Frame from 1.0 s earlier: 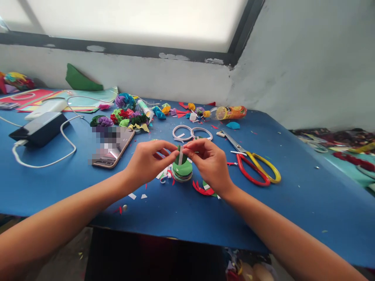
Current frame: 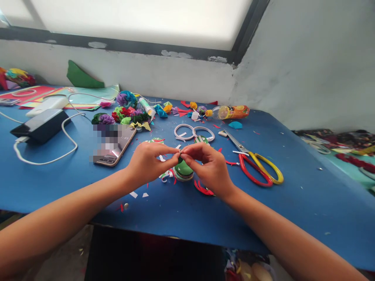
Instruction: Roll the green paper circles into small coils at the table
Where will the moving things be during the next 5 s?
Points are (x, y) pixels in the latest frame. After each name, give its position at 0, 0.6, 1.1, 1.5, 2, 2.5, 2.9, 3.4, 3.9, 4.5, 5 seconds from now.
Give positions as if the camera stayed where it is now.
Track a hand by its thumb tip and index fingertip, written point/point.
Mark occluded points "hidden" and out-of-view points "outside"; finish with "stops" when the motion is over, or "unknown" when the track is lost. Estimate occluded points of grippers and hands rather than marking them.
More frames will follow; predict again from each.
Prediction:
right hand: (183, 157)/(184, 153) (183, 158)/(183, 156) (183, 159)/(182, 158) (184, 159)/(183, 159) (185, 159)/(183, 159) (184, 160)/(183, 159) (185, 160)/(183, 160) (184, 161)/(181, 161) stops

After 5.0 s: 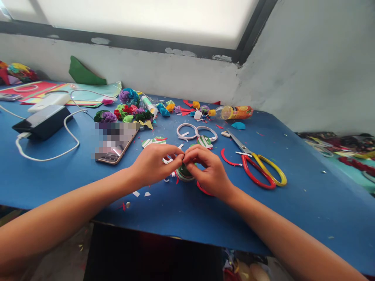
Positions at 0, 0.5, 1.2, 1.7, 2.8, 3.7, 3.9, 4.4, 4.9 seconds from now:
right hand: (187, 163)/(185, 163) (187, 163)/(184, 164) (187, 164)/(185, 166) (187, 164)/(185, 166) (189, 166)/(187, 168) (188, 168)/(188, 170) stops

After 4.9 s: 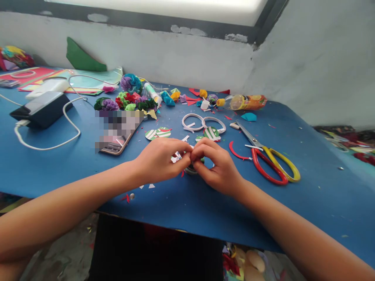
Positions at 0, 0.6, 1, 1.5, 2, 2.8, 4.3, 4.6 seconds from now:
left hand: (188, 156)/(192, 158) (189, 157)/(190, 159) (189, 159)/(191, 161) (189, 159)/(190, 161) (189, 159)/(190, 161) (188, 161)/(190, 163) (189, 165)/(189, 166) (189, 164)/(189, 165)
right hand: (195, 160)/(195, 163) (194, 161)/(194, 164) (194, 163)/(194, 166) (194, 162)/(195, 166) (194, 163)/(195, 166) (195, 164)/(194, 167) (195, 167)/(196, 171) (195, 167)/(196, 170)

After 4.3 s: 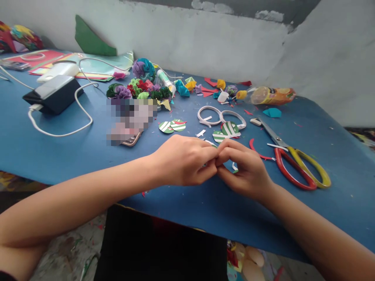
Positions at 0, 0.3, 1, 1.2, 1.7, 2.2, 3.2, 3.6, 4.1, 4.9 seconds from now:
green paper circle: hidden hidden (215, 146) (221, 130) (218, 135) (228, 126) (216, 146) (216, 149) (214, 150) (211, 152)
left hand: (211, 161)/(209, 162) (212, 160)/(209, 161) (214, 149)/(219, 141) (220, 138)/(217, 129) (215, 137)/(213, 130) (210, 151)/(211, 142) (208, 141)/(207, 141) (213, 145)/(210, 140) (205, 150)/(209, 143) (203, 152)/(211, 145)
right hand: (216, 164)/(219, 168) (216, 163)/(219, 167) (223, 149)/(222, 148) (225, 144)/(227, 133) (227, 137)/(226, 133) (241, 128)/(241, 130) (222, 139)/(222, 136) (219, 143)/(217, 140) (218, 145)/(216, 142) (217, 146)/(211, 145)

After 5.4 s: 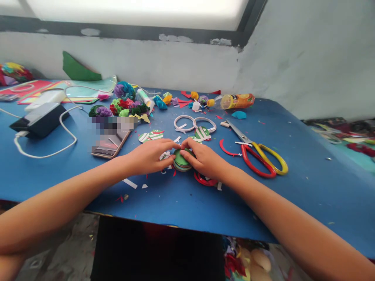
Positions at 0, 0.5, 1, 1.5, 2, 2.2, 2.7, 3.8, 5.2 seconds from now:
left hand: (175, 157)/(181, 149) (172, 162)/(179, 153) (173, 161)/(179, 152) (172, 162)/(178, 153) (172, 163)/(177, 155) stops

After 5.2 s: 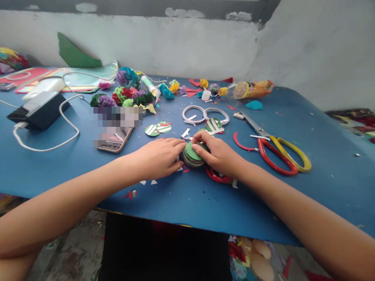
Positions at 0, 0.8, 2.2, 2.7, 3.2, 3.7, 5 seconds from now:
green paper circle with white tape strips and red scrap: (163, 126) (163, 126) (165, 130) (163, 137) (165, 126) (185, 134) (200, 148)
green paper circle with white tape strips: (152, 130) (152, 130) hidden (153, 143) (154, 144) hidden hidden
left hand: (184, 161)/(188, 146) (181, 148)/(183, 144) (171, 133)/(167, 123) (169, 141)/(163, 132) (174, 131)/(167, 127) (178, 130)/(182, 132) (191, 150)/(197, 145)

